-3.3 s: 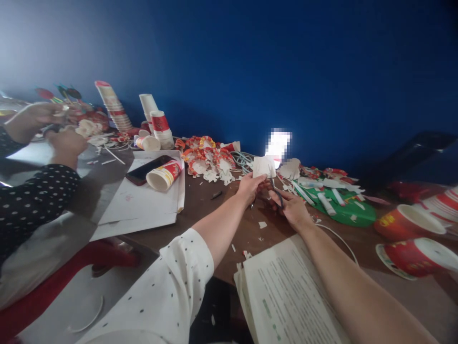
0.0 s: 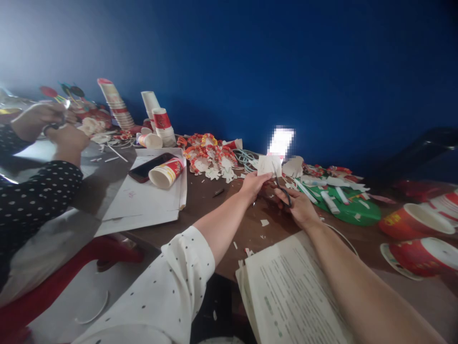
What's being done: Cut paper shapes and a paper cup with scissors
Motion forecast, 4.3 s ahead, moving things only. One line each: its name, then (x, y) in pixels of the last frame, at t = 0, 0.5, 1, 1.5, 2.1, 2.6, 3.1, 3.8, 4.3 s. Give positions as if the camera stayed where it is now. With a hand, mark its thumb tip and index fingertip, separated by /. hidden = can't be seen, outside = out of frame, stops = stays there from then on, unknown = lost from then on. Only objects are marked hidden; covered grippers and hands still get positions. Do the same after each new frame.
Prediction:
right hand: (275, 190)/(272, 195) (274, 190)/(272, 194) (274, 190)/(271, 192) (279, 189)/(273, 192) (277, 190)/(271, 189) (274, 190)/(271, 189) (274, 190)/(271, 187) stops

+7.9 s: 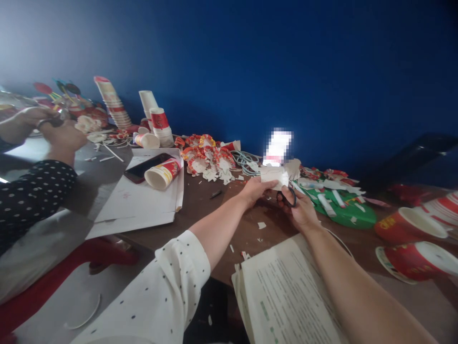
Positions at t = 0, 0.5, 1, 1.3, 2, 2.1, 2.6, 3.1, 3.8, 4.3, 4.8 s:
left hand: (279, 181)/(276, 183) (279, 180)/(275, 183) (277, 179)/(273, 181) (276, 179)/(272, 181) (274, 177)/(270, 179) (273, 176)/(269, 179) (275, 176)/(270, 179) (277, 178)/(272, 182) (276, 179)/(272, 182) (276, 178)/(271, 182) (273, 176)/(267, 180)

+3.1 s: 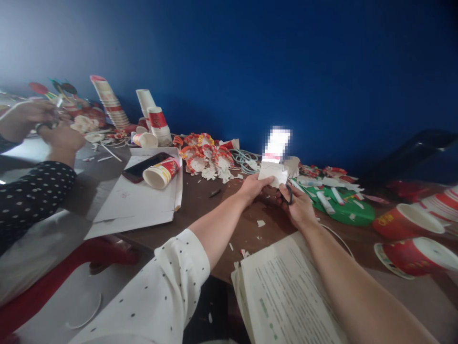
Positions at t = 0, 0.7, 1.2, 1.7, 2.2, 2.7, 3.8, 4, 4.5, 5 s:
white piece of cup paper: (273, 174) (273, 174) (273, 173) (270, 173) (267, 171) (264, 169) stops
right hand: (279, 186)/(277, 191) (281, 185)/(278, 191) (281, 185)/(278, 192) (280, 185)/(279, 193) (278, 186)/(279, 194) (275, 189)/(271, 187) stops

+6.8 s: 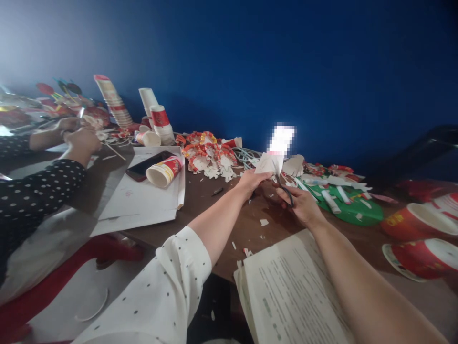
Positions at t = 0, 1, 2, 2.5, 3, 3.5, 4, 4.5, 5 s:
white piece of cup paper: (270, 163) (271, 164) (270, 167) (272, 172) stops
right hand: (276, 191)/(273, 187) (276, 190)/(273, 186) (276, 191)/(273, 187) (282, 187)/(279, 192) (281, 189)/(279, 194) (282, 190)/(280, 195) (280, 192)/(274, 190) stops

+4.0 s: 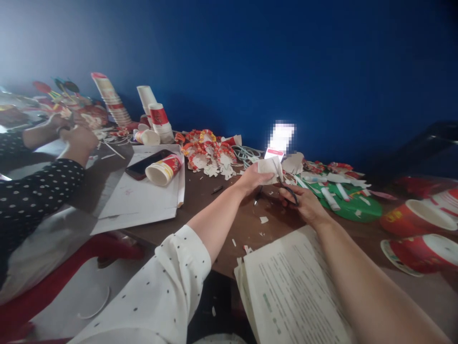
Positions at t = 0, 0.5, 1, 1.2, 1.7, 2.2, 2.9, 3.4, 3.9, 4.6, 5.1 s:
right hand: (279, 189)/(273, 188) (278, 189)/(273, 188) (278, 189)/(272, 186) (277, 187)/(272, 186) (277, 188)/(272, 189) (276, 188)/(279, 199) stops

